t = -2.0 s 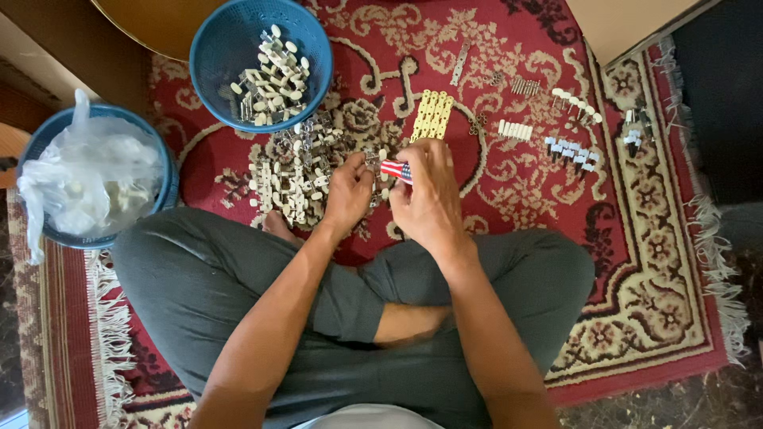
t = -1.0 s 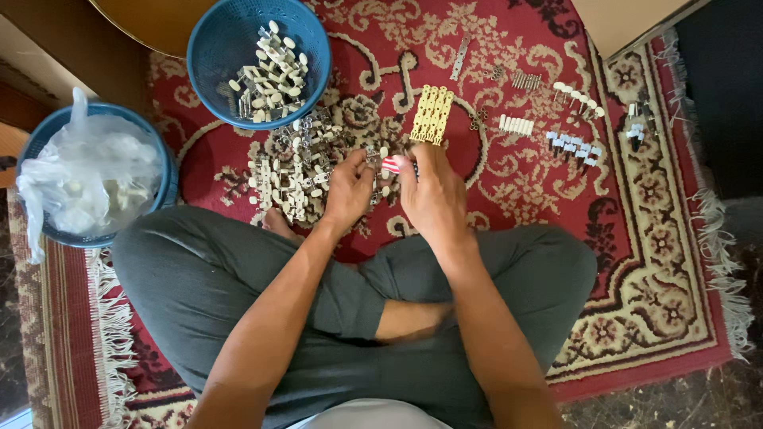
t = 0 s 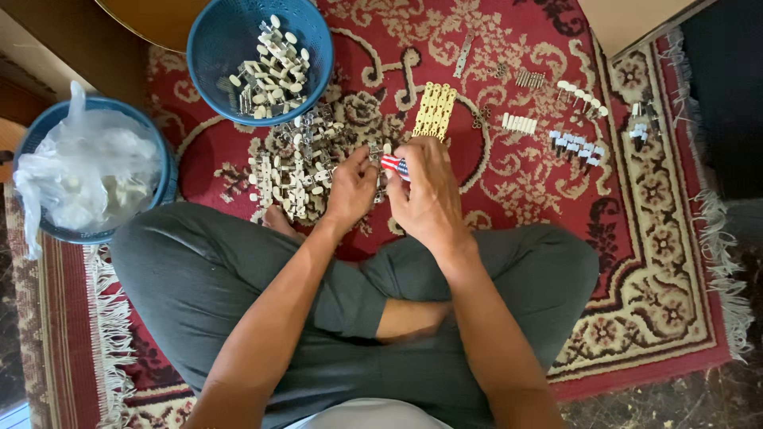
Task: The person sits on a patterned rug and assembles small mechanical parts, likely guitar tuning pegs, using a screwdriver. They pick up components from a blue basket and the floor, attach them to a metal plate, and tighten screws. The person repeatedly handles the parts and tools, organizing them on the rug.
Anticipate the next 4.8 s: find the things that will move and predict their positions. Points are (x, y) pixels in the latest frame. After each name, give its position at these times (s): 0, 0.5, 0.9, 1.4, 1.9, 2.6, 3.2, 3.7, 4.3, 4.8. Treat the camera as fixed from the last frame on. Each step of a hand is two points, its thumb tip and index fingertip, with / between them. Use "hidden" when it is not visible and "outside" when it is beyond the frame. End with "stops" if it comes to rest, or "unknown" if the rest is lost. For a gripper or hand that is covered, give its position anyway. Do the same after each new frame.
screwdriver with American flag handle: (396, 166) (393, 166) (406, 165) (423, 164) (403, 218) (425, 220) stops
metal tuner strip with cream knobs: (376, 167) (376, 166) (380, 169) (377, 168) (380, 171) (385, 178) (384, 169) (398, 169) stops
small metal tuner post: hidden hidden hidden hidden hidden hidden (486, 115) (551, 83) (547, 78) hidden
left hand: (373, 166)/(380, 160) (366, 163)/(377, 151) (371, 152)/(382, 148) (375, 148)/(387, 143) (373, 150)/(389, 151) (381, 155)/(394, 161) (367, 149)/(375, 157) (392, 150)/(397, 167) (394, 154)/(404, 161) (391, 153)/(396, 163)
right hand: (396, 172)/(396, 161) (398, 177)/(392, 178) (400, 166)/(405, 163) (424, 159)/(425, 158) (410, 196)/(416, 193) (395, 172)/(392, 163) (497, 116)/(491, 108) (562, 86)/(552, 80) (556, 80)/(548, 67) (539, 77)/(520, 78)

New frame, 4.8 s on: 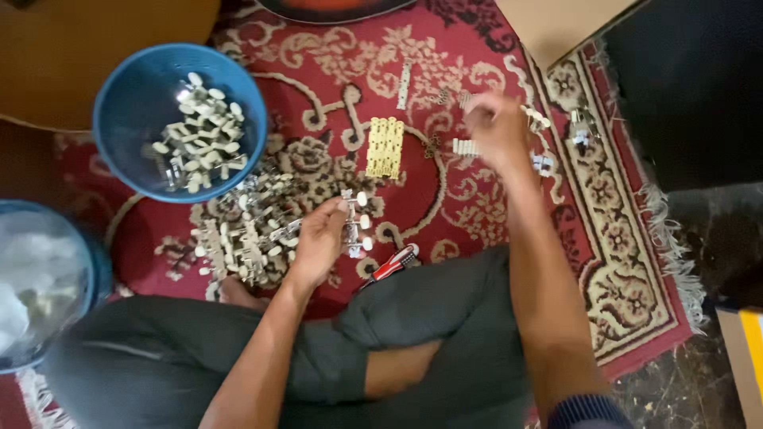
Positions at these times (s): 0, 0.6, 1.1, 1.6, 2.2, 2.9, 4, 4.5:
metal tuner strip with cream knobs: (353, 223) (341, 226) (343, 213) (344, 225) (347, 222) (347, 218) (330, 220) (345, 227)
left hand: (347, 206)/(353, 216) (336, 208)/(352, 209) (334, 213)/(351, 214) (328, 205)/(346, 204) (335, 203)/(353, 205) (329, 201)/(348, 200) (322, 217)/(329, 214) (343, 216)/(352, 211)
right hand: (482, 112)/(464, 113) (348, 218)/(340, 215) (344, 219)/(348, 223) (432, 129)/(426, 130) (440, 82)/(438, 98) (406, 138)/(401, 135) (388, 209)/(364, 205) (593, 126)/(583, 120)

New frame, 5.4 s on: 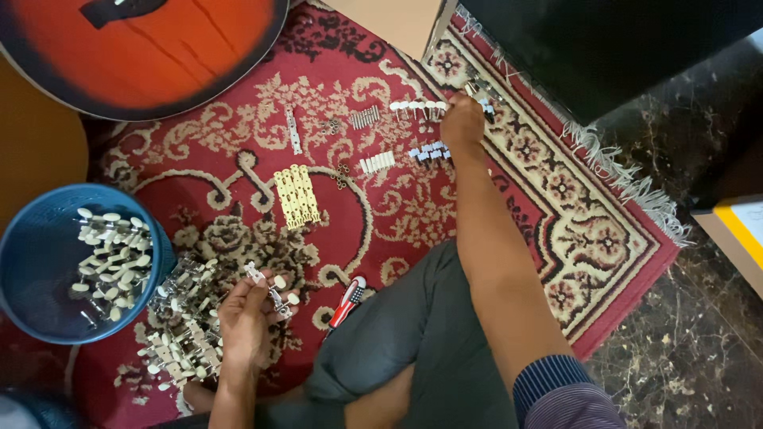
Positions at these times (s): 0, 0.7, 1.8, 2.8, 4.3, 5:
screwdriver with American flag handle: (346, 305) (346, 305) (346, 305) (270, 294) (272, 304) (256, 298)
metal tuner strip with cream knobs: (269, 290) (256, 294) (235, 281) (221, 283) (235, 291) (247, 288)
left hand: (265, 281)/(275, 274) (242, 289)/(250, 273) (245, 291)/(243, 277) (230, 289)/(228, 274) (237, 301)/(231, 282) (252, 299)/(262, 292)
right hand: (454, 107)/(449, 103) (286, 260)/(277, 259) (311, 293)/(302, 282) (252, 324)/(262, 304) (262, 326)/(262, 301) (242, 317)/(224, 308)

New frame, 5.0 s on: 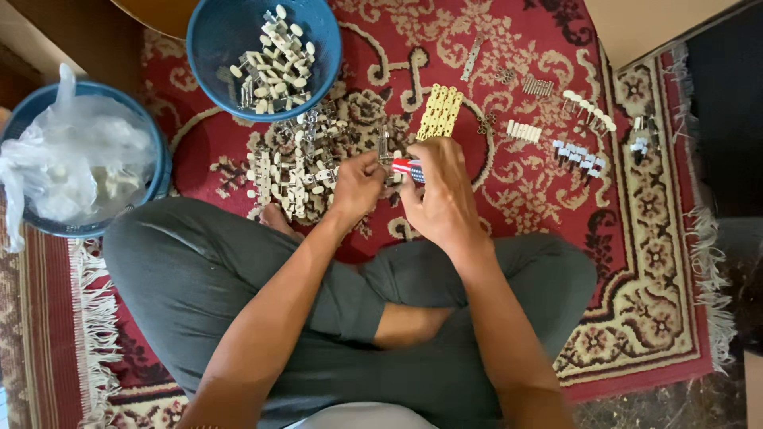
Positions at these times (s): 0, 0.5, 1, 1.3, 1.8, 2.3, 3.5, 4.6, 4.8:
left hand: (382, 172)/(395, 171) (378, 170)/(387, 168) (383, 167)/(388, 174) (381, 170)/(389, 166) (384, 170)/(394, 161) (385, 172)/(392, 174) (390, 169)/(385, 182) stops
right hand: (408, 172)/(407, 154) (402, 183)/(398, 169) (407, 170)/(420, 159) (405, 184)/(403, 166) (403, 174)/(418, 148) (401, 171)/(411, 162) (397, 172)/(410, 159) (406, 185)/(401, 166) (411, 170)/(410, 160)

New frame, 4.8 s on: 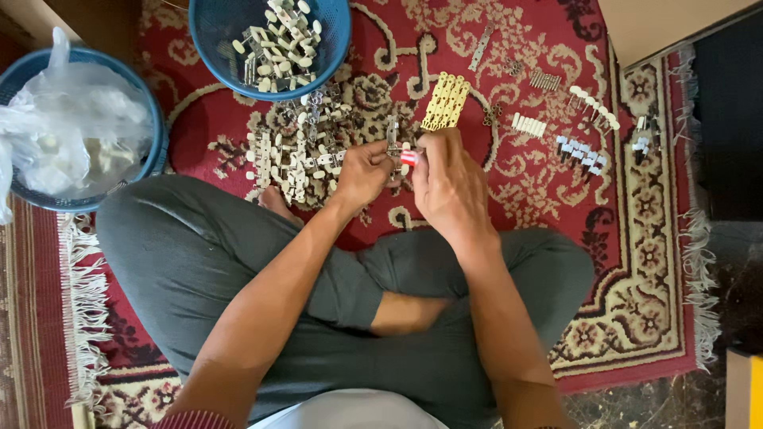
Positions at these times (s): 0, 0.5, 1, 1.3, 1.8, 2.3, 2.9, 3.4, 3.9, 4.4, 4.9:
screwdriver with American flag handle: (410, 157) (412, 157) (410, 156) (408, 154) (410, 159) (411, 158) (410, 156) (407, 158) (419, 156) (446, 158) (422, 208)
left hand: (395, 162)/(391, 173) (395, 160)/(401, 166) (395, 161)/(405, 159) (398, 158)/(403, 164) (390, 164)/(399, 163) (396, 160)/(407, 154) (399, 165)/(399, 171) (398, 162)/(404, 165) (400, 152)/(410, 146) (398, 147)/(410, 162) (392, 146)/(407, 154)
right hand: (423, 157)/(422, 147) (421, 166)/(418, 151) (414, 170)/(411, 155) (419, 167)/(414, 153) (410, 168)/(411, 152) (405, 168)/(411, 149) (415, 160)/(419, 149) (415, 174)/(408, 158) (431, 169)/(423, 154) (455, 162)/(452, 148) (428, 201)/(425, 194)

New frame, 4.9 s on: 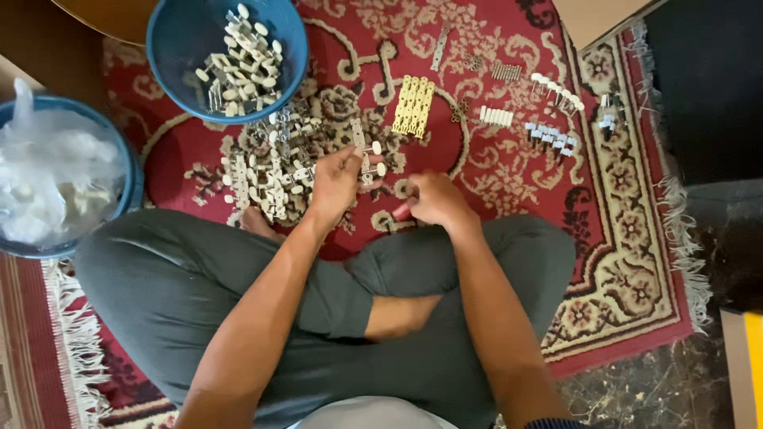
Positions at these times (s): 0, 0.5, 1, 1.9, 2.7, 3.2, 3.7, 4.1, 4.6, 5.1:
screwdriver with American flag handle: (403, 211) (424, 197) stops
metal tuner strip with cream knobs: (362, 153) (365, 151) (366, 148) (371, 146) (375, 154) (374, 154) (375, 165) (379, 164) (380, 163) (385, 165)
left hand: (364, 155)/(379, 161) (360, 156)/(370, 153) (359, 152)/(372, 167) (364, 144)/(376, 142) (370, 157)/(380, 155) (367, 153)/(378, 151) (368, 160)/(378, 162) (371, 161)/(383, 159) (371, 162)/(382, 161) (379, 161)/(389, 162)
right hand: (409, 203)/(405, 197) (374, 164)/(376, 158) (371, 163)/(373, 161) (492, 76)/(496, 75) (478, 78)/(484, 76) (423, 131)/(408, 116) (386, 159)/(379, 154) (414, 137)/(413, 129) (544, 72)/(542, 67) (531, 73)/(527, 68)

